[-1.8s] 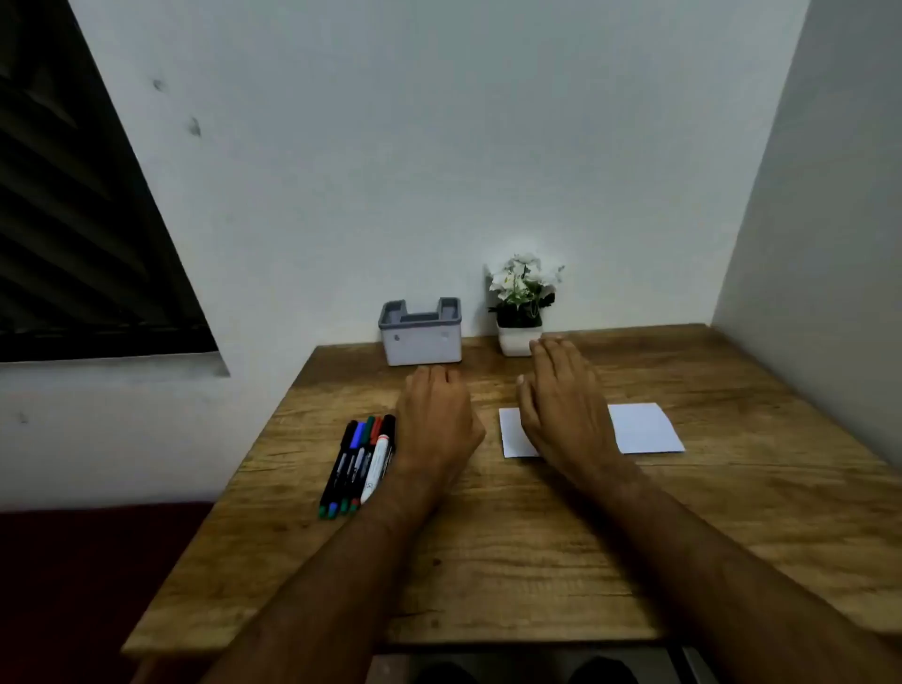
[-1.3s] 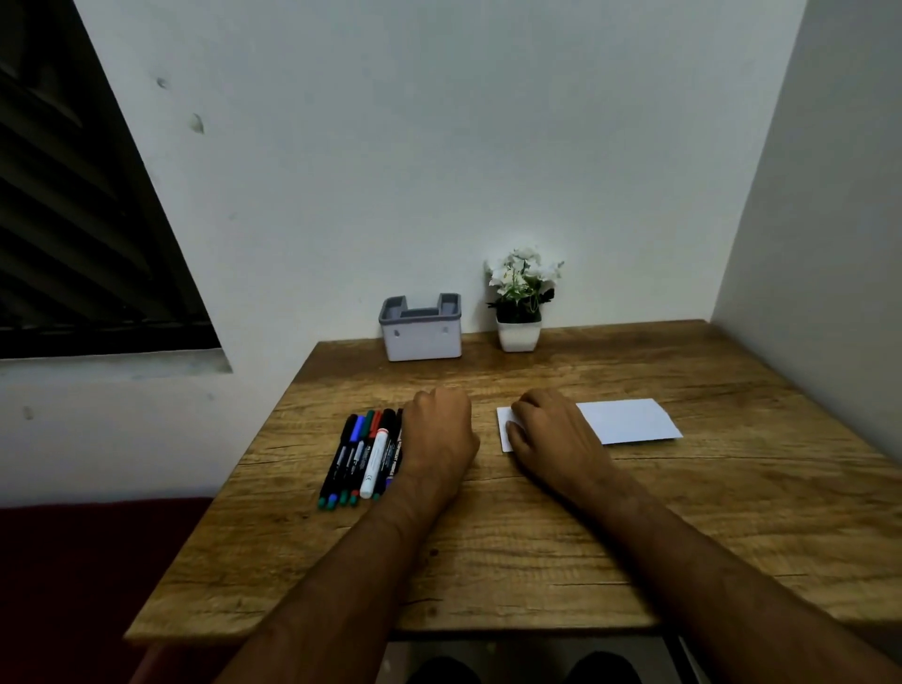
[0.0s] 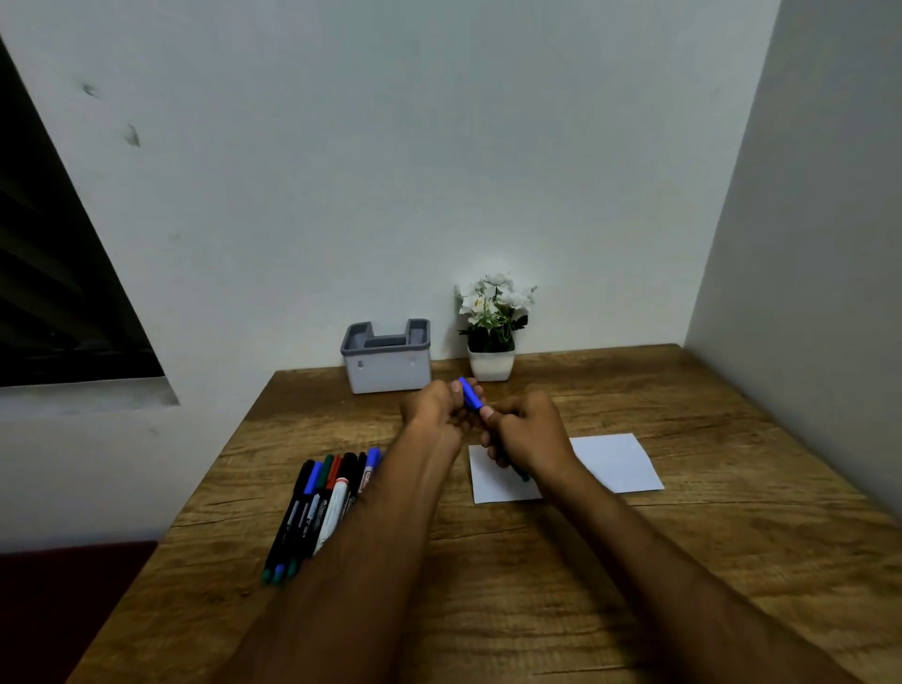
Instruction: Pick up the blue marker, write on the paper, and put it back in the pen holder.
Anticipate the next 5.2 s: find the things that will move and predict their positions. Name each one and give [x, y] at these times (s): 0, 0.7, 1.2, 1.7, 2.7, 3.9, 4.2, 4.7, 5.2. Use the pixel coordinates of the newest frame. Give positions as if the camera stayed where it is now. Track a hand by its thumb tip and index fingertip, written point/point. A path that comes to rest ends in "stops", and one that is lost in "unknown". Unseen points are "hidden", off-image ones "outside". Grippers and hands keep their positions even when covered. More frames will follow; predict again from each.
blue marker: [493, 427] [550, 423] [562, 434] [590, 475] [616, 461] [593, 481] stops
folded white paper: [578, 465] [578, 465] [578, 465] [585, 491] [593, 489] [586, 457] stops
blue marker cap: [469, 394] [477, 430] hidden hidden [471, 425] stops
left hand: [457, 399]/[474, 389] [488, 401]/[464, 407] [483, 415]/[487, 409] [526, 462]/[533, 449] [552, 468]/[571, 440] [552, 469]/[579, 449] stops
right hand: [487, 409]/[476, 431] [550, 396]/[537, 376] [565, 432]/[545, 422] [580, 482]/[570, 467] [565, 468]/[560, 471] [553, 502]/[548, 511] [553, 501]/[548, 509] [554, 494]/[551, 501] [557, 493]/[549, 497]

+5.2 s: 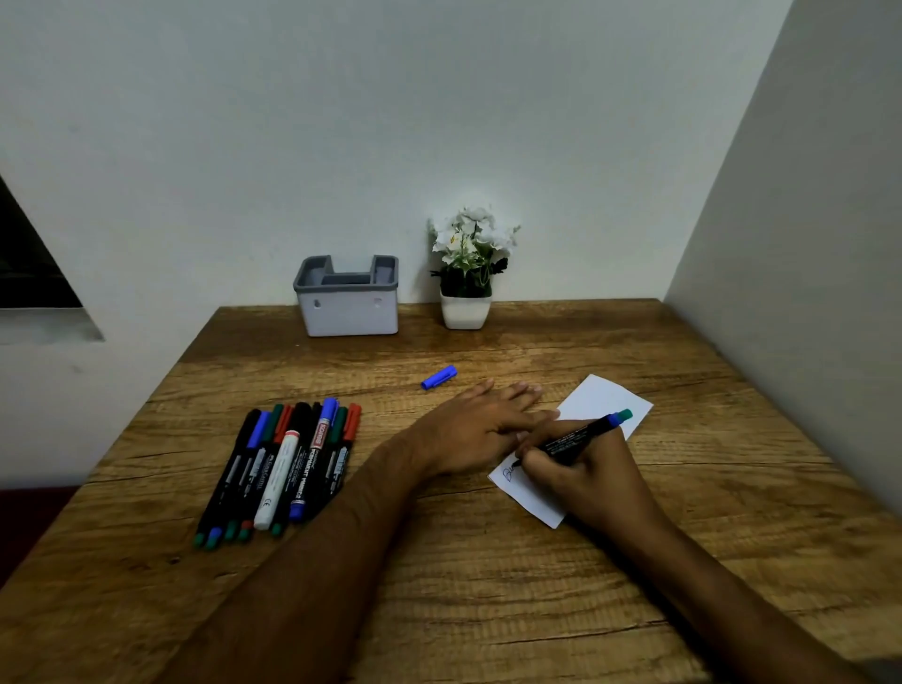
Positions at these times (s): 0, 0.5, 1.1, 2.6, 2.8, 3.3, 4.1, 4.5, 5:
blue marker: [575, 439] [575, 435] [579, 432] [618, 407] [598, 403] [587, 406] [452, 315] [387, 226] [387, 263]
blue marker cap: [440, 378] [440, 378] [440, 378] [467, 363] [484, 372] [515, 382] [411, 270] [377, 171] [386, 238]
left hand: [527, 428]/[556, 407] [526, 427]/[556, 406] [525, 428]/[553, 404] [467, 347]/[470, 341] [481, 364]/[484, 359] [505, 382]/[508, 377] [429, 281]/[409, 261] [387, 191]/[373, 165] [392, 250]/[380, 232]
right hand: [530, 452]/[522, 456] [532, 448]/[526, 461] [533, 443]/[523, 453] [571, 392]/[562, 385] [556, 389]/[548, 378] [542, 394]/[553, 391] [459, 392]/[463, 355] [424, 370]/[422, 332] [423, 361]/[416, 326]

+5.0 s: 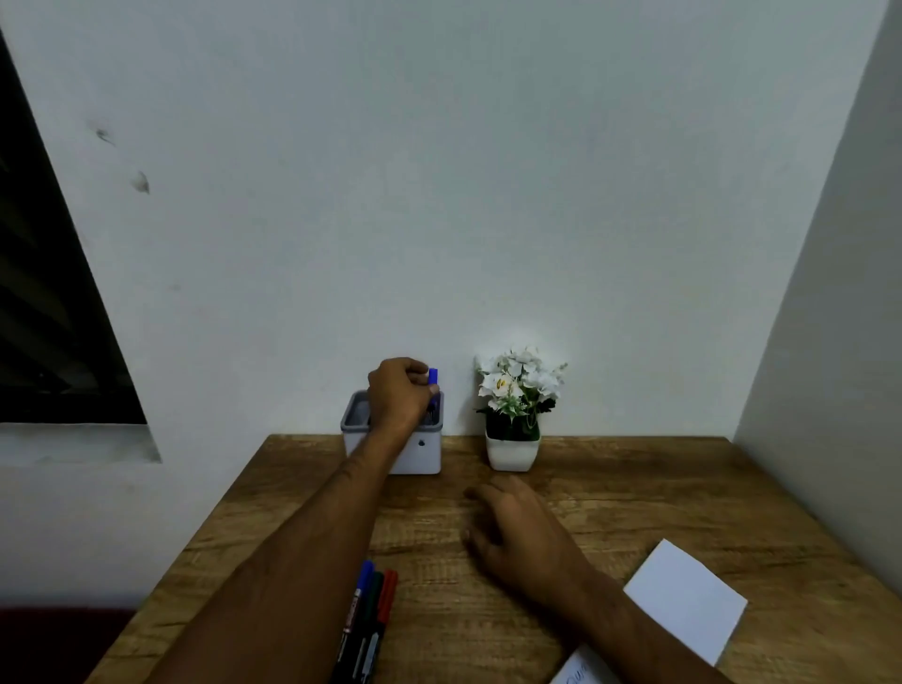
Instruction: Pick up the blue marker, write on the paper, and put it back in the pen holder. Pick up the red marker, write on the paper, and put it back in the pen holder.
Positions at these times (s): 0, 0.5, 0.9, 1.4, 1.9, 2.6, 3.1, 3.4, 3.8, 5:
red marker: [376, 635] [376, 635] [376, 635] [387, 666] [539, 622] [631, 656] [709, 579] [723, 625] [690, 668] [665, 654]
red marker cap: [386, 595] [386, 595] [386, 595] [414, 590] [510, 524] [517, 543] [522, 555] [525, 562] stops
left hand: [439, 390]/[427, 372] [420, 426]/[411, 413] [418, 560]/[387, 525] [443, 566]/[433, 550] [505, 497]/[509, 497] [541, 533]/[526, 531] [543, 584]/[564, 553] [566, 653]/[574, 583] stops
right hand: [467, 520]/[460, 476] [463, 540]/[456, 498] [454, 583]/[449, 531] [471, 598]/[470, 547] [510, 544]/[505, 587] [590, 559]/[583, 567] [656, 578]/[645, 541] [647, 598]/[641, 594] [610, 641]/[598, 635] [608, 649]/[598, 660]

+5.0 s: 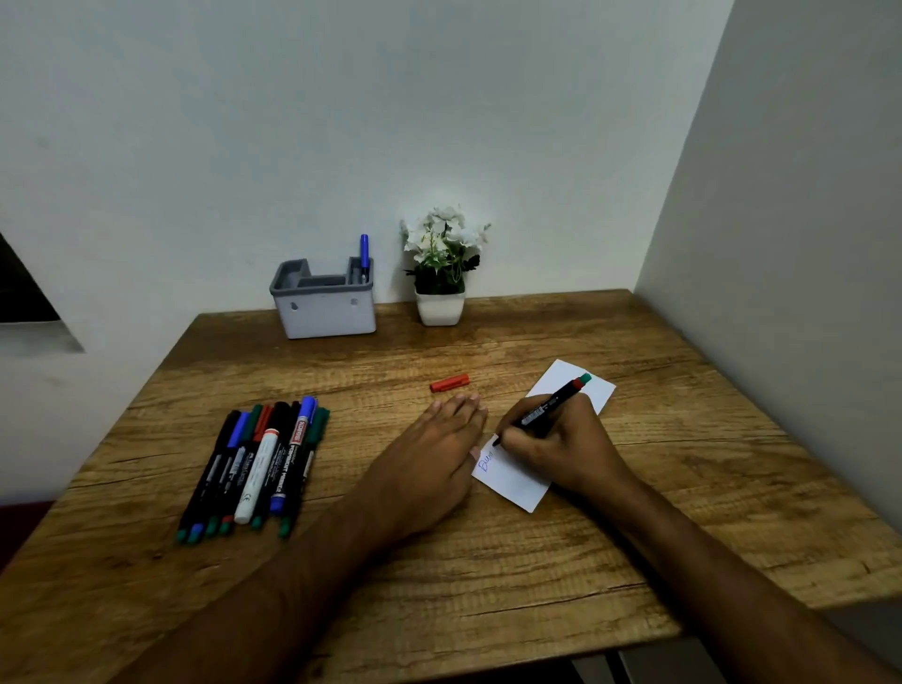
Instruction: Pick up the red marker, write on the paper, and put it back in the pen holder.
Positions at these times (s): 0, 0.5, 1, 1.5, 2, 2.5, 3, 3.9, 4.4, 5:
red marker: [545, 408] [548, 402] [551, 399] [553, 401] [561, 389] [559, 361] [550, 364] [523, 372] [421, 292] [353, 245]
red marker cap: [450, 382] [450, 382] [450, 382] [450, 382] [450, 382] [462, 377] [462, 356] [479, 357] [383, 265] [348, 215]
left hand: [479, 437]/[491, 392] [478, 438]/[491, 392] [478, 438]/[490, 392] [476, 439]/[488, 392] [478, 435]/[488, 390] [459, 381]/[465, 367] [459, 361]/[463, 363] [467, 357]/[472, 346] [377, 263]/[373, 246] [352, 214]/[344, 200]
right hand: [512, 429]/[504, 437] [513, 423]/[508, 434] [516, 421]/[511, 431] [516, 420]/[510, 428] [523, 405]/[512, 412] [523, 359]/[518, 354] [528, 354]/[514, 348] [496, 362]/[501, 363] [433, 364]/[440, 328] [426, 363]/[417, 344]

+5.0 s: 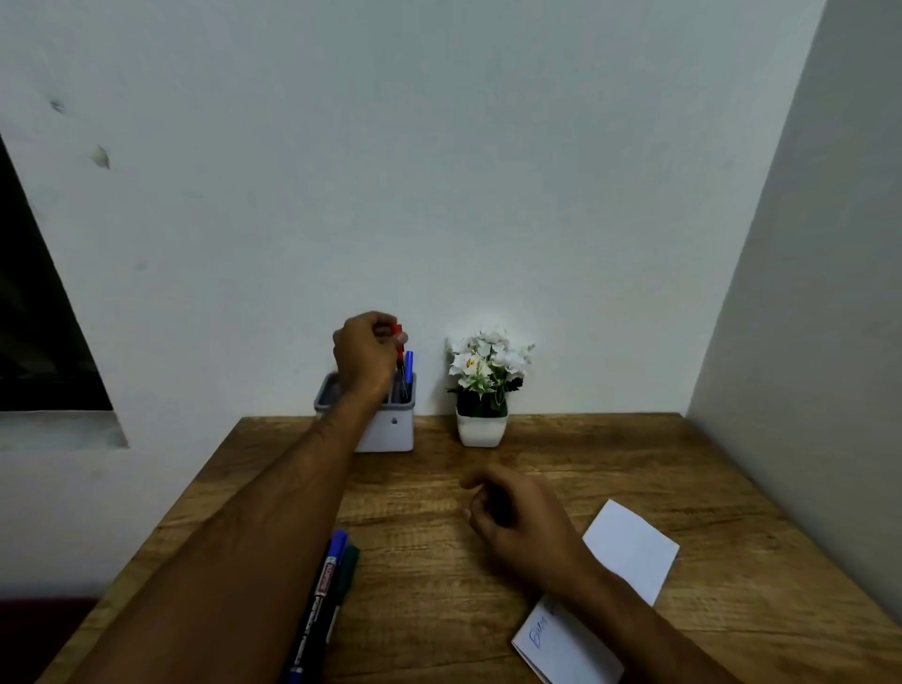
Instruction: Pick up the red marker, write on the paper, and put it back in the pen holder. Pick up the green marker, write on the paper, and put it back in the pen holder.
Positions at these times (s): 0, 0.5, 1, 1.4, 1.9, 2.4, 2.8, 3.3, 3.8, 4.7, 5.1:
red marker: [399, 365] [409, 382] stops
green marker: [334, 609] [334, 609] [322, 645] [405, 603] [497, 570] [560, 556] [620, 496] [639, 564] [617, 547] stops
red marker cap: [397, 337] [412, 370] stops
green marker cap: [347, 568] [347, 568] [384, 553] [415, 541] [479, 505] [494, 486] [500, 508] [509, 537] stops
left hand: [401, 336]/[395, 323] [390, 450]/[380, 443] [369, 561]/[357, 529] [416, 512]/[419, 503] [482, 474]/[492, 478] [514, 498]/[501, 483] [520, 513]/[509, 486] [538, 612]/[549, 553] stops
right hand: [468, 503]/[458, 481] [459, 524]/[450, 503] [447, 562]/[438, 532] [451, 549]/[452, 550] [482, 530]/[476, 557] [547, 524]/[544, 513] [597, 531]/[588, 502] [592, 567]/[590, 570] [575, 573]/[569, 578] stops

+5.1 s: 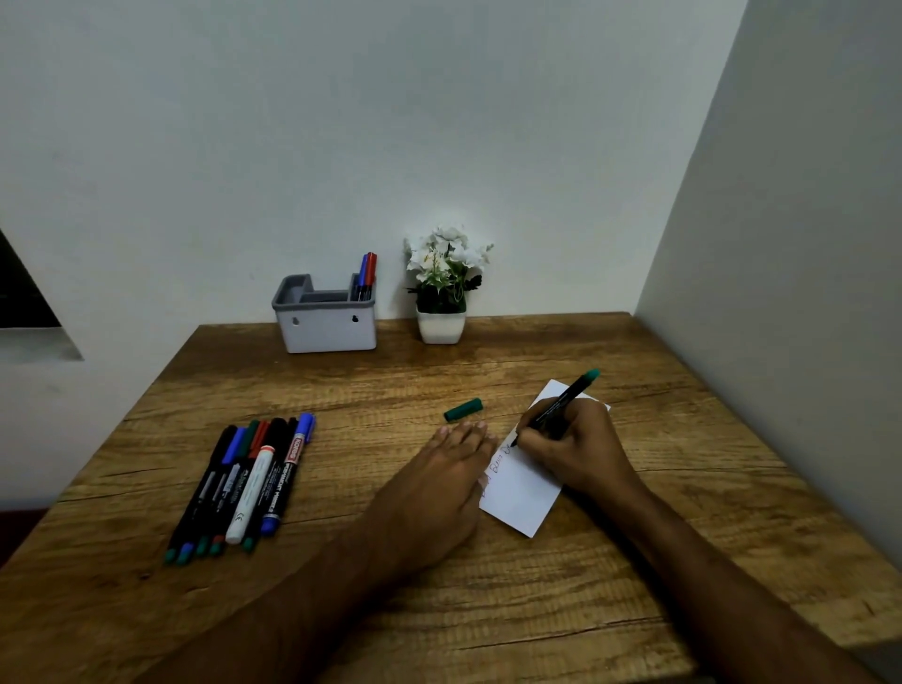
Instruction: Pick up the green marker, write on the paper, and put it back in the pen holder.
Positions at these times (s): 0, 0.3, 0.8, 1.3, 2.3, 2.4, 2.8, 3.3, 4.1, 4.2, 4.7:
green marker: [557, 406] [558, 403] [560, 403] [575, 403] [575, 404] [567, 404] [556, 415] [536, 404] [441, 374] [413, 355] [351, 235]
green marker cap: [464, 409] [464, 409] [464, 409] [464, 409] [460, 367] [463, 357] [478, 371] [495, 375] [414, 334] [391, 308] [346, 179]
left hand: [487, 467]/[501, 420] [486, 467]/[501, 420] [486, 465]/[500, 421] [485, 445]/[494, 407] [464, 346]/[463, 343] [467, 341]/[466, 341] [481, 356]/[479, 358] [491, 363]/[489, 363] [420, 333]/[404, 317] [398, 309]/[380, 292] [355, 190]/[341, 167]
right hand: [524, 433]/[517, 437] [525, 429]/[518, 434] [524, 428]/[519, 430] [533, 415]/[526, 407] [533, 387]/[531, 377] [525, 386]/[522, 375] [515, 391]/[511, 380] [505, 389]/[511, 375] [461, 410]/[452, 363] [462, 403]/[448, 365] [421, 398]/[409, 374]

